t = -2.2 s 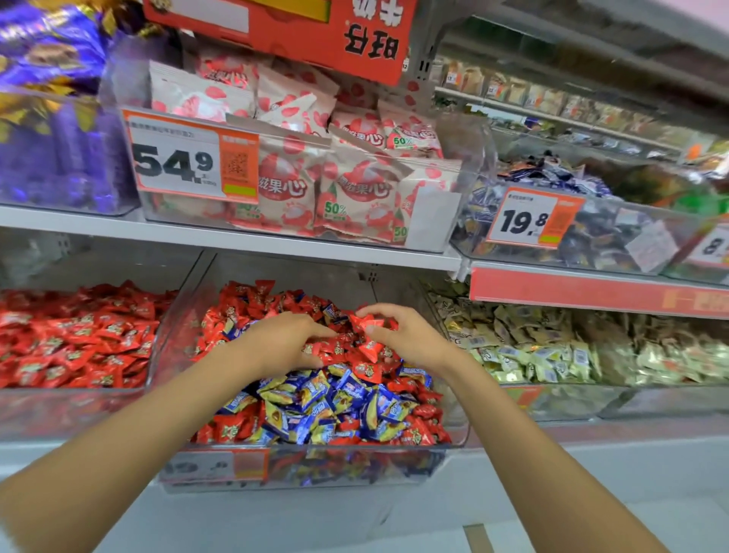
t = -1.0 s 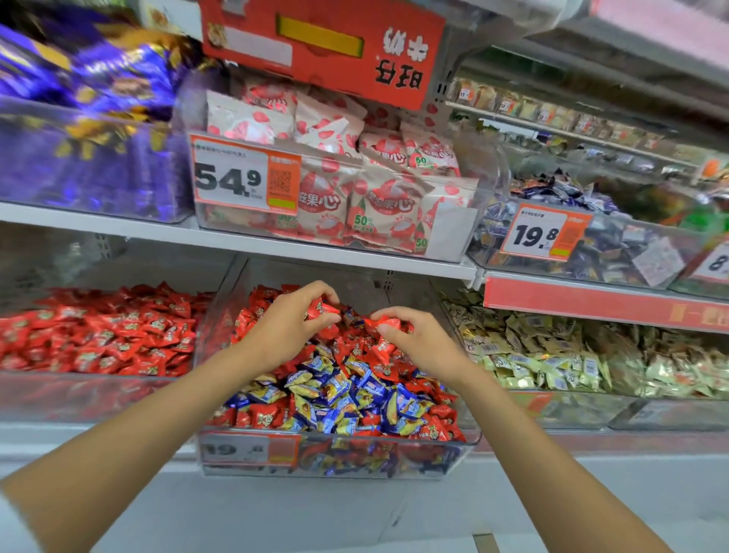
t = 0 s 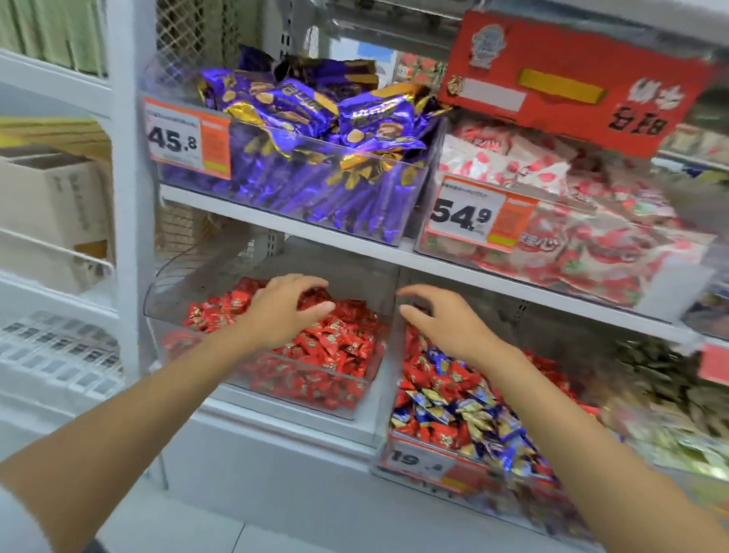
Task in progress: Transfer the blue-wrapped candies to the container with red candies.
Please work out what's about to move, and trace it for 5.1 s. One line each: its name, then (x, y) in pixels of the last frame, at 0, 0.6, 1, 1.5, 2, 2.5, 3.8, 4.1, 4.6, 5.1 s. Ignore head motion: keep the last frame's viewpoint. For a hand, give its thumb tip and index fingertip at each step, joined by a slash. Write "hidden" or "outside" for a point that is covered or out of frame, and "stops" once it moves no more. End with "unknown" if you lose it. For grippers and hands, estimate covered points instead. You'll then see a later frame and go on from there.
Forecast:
bunch of red-wrapped candies: hidden hidden (501, 365) (495, 348) (474, 335) (452, 323) (468, 345) (480, 348) (487, 349) (423, 325)
bunch of red-wrapped candies: hidden hidden hidden hidden (569, 373) (482, 370) hidden (512, 378) (538, 361) (502, 344)
left hand: (334, 304)/(327, 288) (516, 391)/(508, 363) (513, 370)/(505, 364) (508, 352)/(506, 345) (490, 340)/(484, 344) (464, 327)/(463, 325) (481, 356)/(474, 341) (494, 355)/(484, 345) (502, 356)/(495, 340) (437, 336)/(431, 326)
right hand: (402, 308)/(395, 294) (514, 389)/(512, 370) (537, 382)/(540, 378) (514, 403)/(503, 394) (545, 369)/(532, 359) (458, 378)/(453, 341) (498, 375)/(508, 360) (494, 389)/(492, 368) (522, 364)/(520, 352) (489, 354)/(485, 354)

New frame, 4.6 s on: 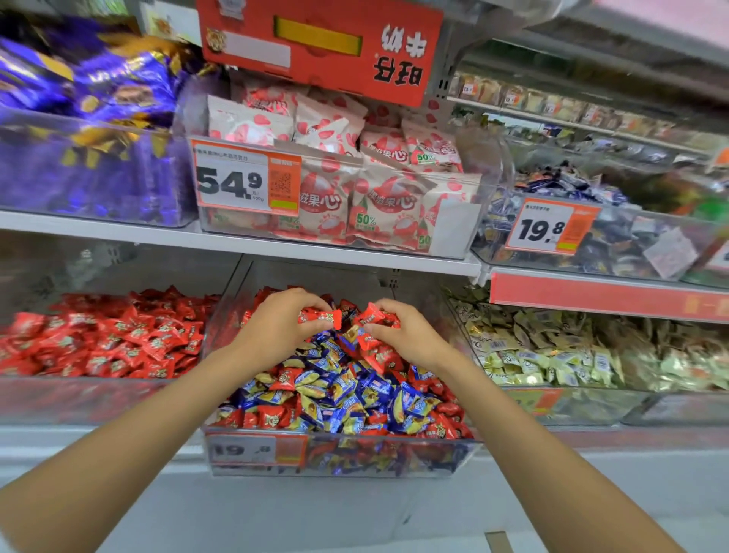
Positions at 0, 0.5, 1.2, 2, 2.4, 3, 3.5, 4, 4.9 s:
bunch of red-wrapped candies: (321, 318) (234, 308) hidden hidden hidden hidden hidden hidden hidden
bunch of red-wrapped candies: (377, 319) (313, 311) hidden hidden hidden hidden hidden hidden hidden
bunch of red-wrapped candies: hidden hidden hidden hidden (398, 335) (398, 319) (392, 320) (387, 321) (385, 315)
bunch of red-wrapped candies: hidden hidden hidden hidden hidden (293, 310) (298, 307) (303, 304) (308, 298)
left hand: (333, 322)/(331, 308) (250, 316)/(244, 307) (77, 303)/(73, 290) (339, 366)/(341, 354) (306, 392)/(302, 374) (306, 310)/(307, 312) (318, 330)/(311, 328) (319, 302)/(307, 308) (320, 301)/(325, 290)
right hand: (360, 326)/(363, 315) (302, 323)/(298, 324) (107, 329)/(122, 279) (362, 388)/(353, 353) (384, 341)/(380, 343) (376, 312)/(367, 318) (353, 319)/(364, 332) (375, 327)/(374, 319) (373, 321)/(371, 298)

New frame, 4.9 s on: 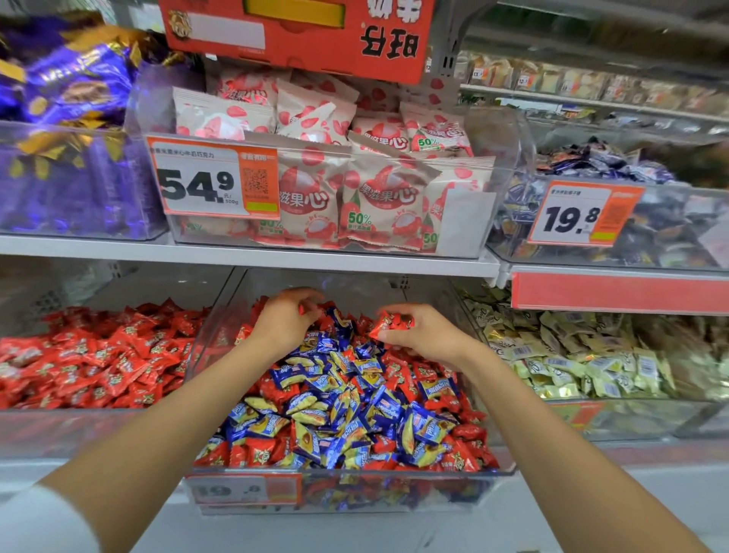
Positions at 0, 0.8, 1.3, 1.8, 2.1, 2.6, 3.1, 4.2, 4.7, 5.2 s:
bunch of red-wrapped candies: (391, 324) (401, 332) (284, 348) hidden hidden hidden hidden hidden hidden hidden
bunch of red-wrapped candies: (305, 308) (321, 327) (163, 315) hidden hidden hidden hidden hidden hidden hidden
bunch of red-wrapped candies: hidden hidden hidden hidden hidden hidden hidden hidden (357, 341) (406, 324)
left hand: (318, 311)/(323, 298) (335, 325)/(327, 311) (173, 317)/(169, 305) (42, 312)/(36, 292) (155, 321)/(177, 294) (207, 356)/(220, 314) (207, 352)/(219, 313) (288, 341)/(308, 312) (315, 384)/(308, 377) (296, 344)/(310, 342)
right hand: (376, 332)/(375, 305) (384, 343)/(383, 328) (259, 361)/(270, 344) (85, 351)/(90, 299) (245, 342)/(236, 316) (214, 444)/(217, 398) (325, 365)/(333, 326) (393, 338)/(384, 325) (349, 348)/(357, 348) (391, 324)/(397, 330)

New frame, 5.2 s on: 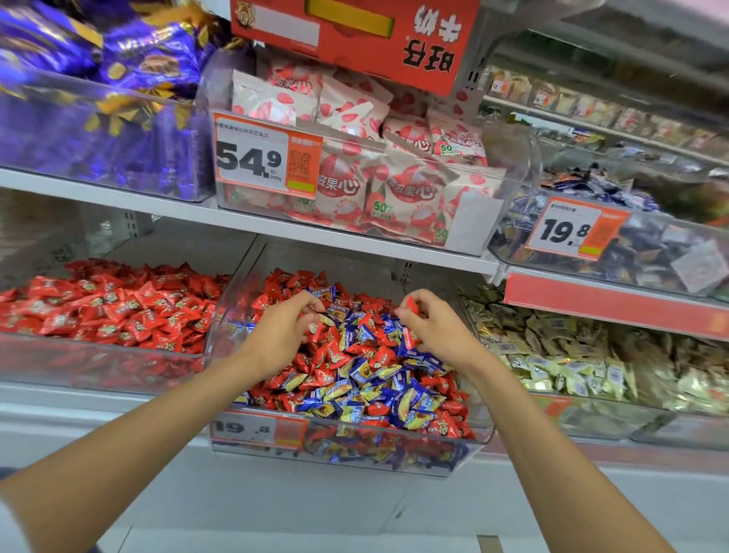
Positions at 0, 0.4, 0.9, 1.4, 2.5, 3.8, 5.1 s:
bunch of red-wrapped candies: (410, 308) (397, 341) (381, 328) (398, 315) (409, 348) (375, 315) (141, 279)
bunch of red-wrapped candies: (311, 320) (320, 349) (318, 328) (329, 340) (347, 333) (296, 322) (80, 274)
left hand: (309, 314)/(322, 314) (330, 367)/(332, 343) (333, 327)/(338, 323) (360, 356)/(355, 355) (370, 346)/(350, 339) (313, 335)/(323, 309) (101, 273)/(93, 256)
right hand: (397, 306)/(401, 312) (371, 357)/(393, 355) (361, 334)/(373, 332) (370, 317)/(393, 322) (384, 357)/(380, 354) (355, 322)/(354, 311) (116, 294)/(131, 267)

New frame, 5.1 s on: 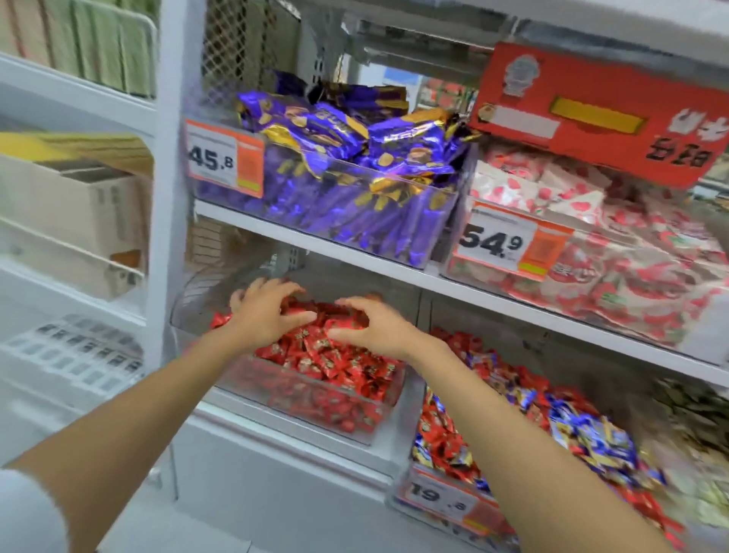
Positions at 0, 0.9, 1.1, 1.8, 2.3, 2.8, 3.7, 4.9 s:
bunch of red-wrapped candies: hidden hidden hidden (602, 386) (568, 404) (591, 397) (559, 390) (496, 415)
bunch of red-wrapped candies: hidden hidden hidden (493, 386) (487, 405) (489, 393) (481, 396) (464, 352)
left hand: (313, 313)/(304, 295) (483, 430)/(477, 393) (484, 425)/(481, 418) (505, 385)/(514, 385) (501, 429)/(494, 406) (507, 404)/(506, 408) (498, 409)/(497, 406) (480, 356)/(484, 353)
right hand: (328, 335)/(334, 310) (554, 392)/(540, 378) (525, 412)/(524, 358) (586, 391)/(578, 372) (540, 413)/(558, 403) (569, 403)/(571, 396) (547, 399)/(545, 392) (478, 426)/(477, 431)

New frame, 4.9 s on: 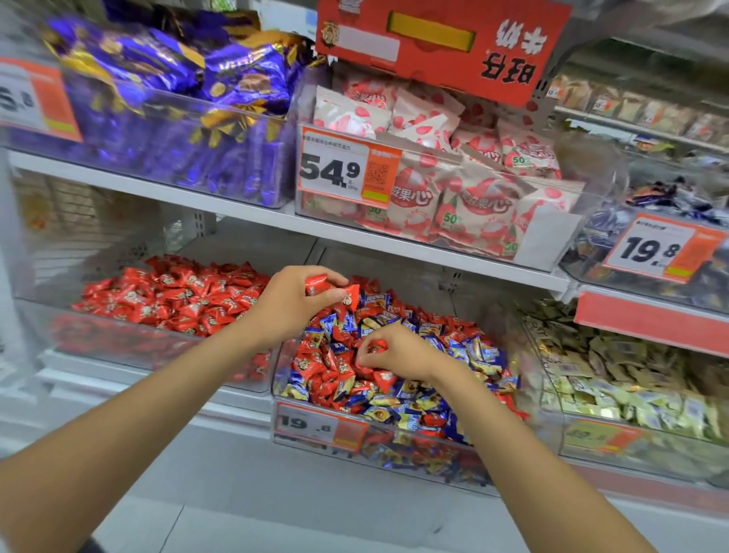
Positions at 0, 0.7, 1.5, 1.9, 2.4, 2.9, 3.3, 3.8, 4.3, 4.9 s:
bunch of red-wrapped candies: (375, 347) (243, 267) hidden hidden hidden hidden hidden hidden hidden hidden
bunch of red-wrapped candies: (328, 288) (146, 239) hidden hidden hidden hidden hidden hidden hidden hidden
bunch of red-wrapped candies: hidden hidden hidden hidden hidden (369, 350) (363, 365) (365, 352) (363, 364) (361, 296)
bunch of red-wrapped candies: hidden hidden hidden hidden hidden hidden hidden hidden (445, 364) (429, 311)
left hand: (344, 291)/(348, 288) (177, 245)/(164, 254) (356, 324)/(367, 311) (362, 376)/(359, 357) (375, 333)/(352, 344) (372, 360)/(377, 350) (384, 387)/(388, 364) (380, 362)/(386, 353) (375, 378)/(375, 379) (361, 296)/(363, 286)
right hand: (358, 359)/(358, 363) (226, 269)/(224, 273) (392, 380)/(395, 381) (435, 330)/(424, 328) (418, 335)/(408, 329) (423, 336)/(413, 330) (425, 381)/(430, 381) (440, 381)/(436, 366) (442, 373)/(446, 363) (415, 297)/(401, 304)

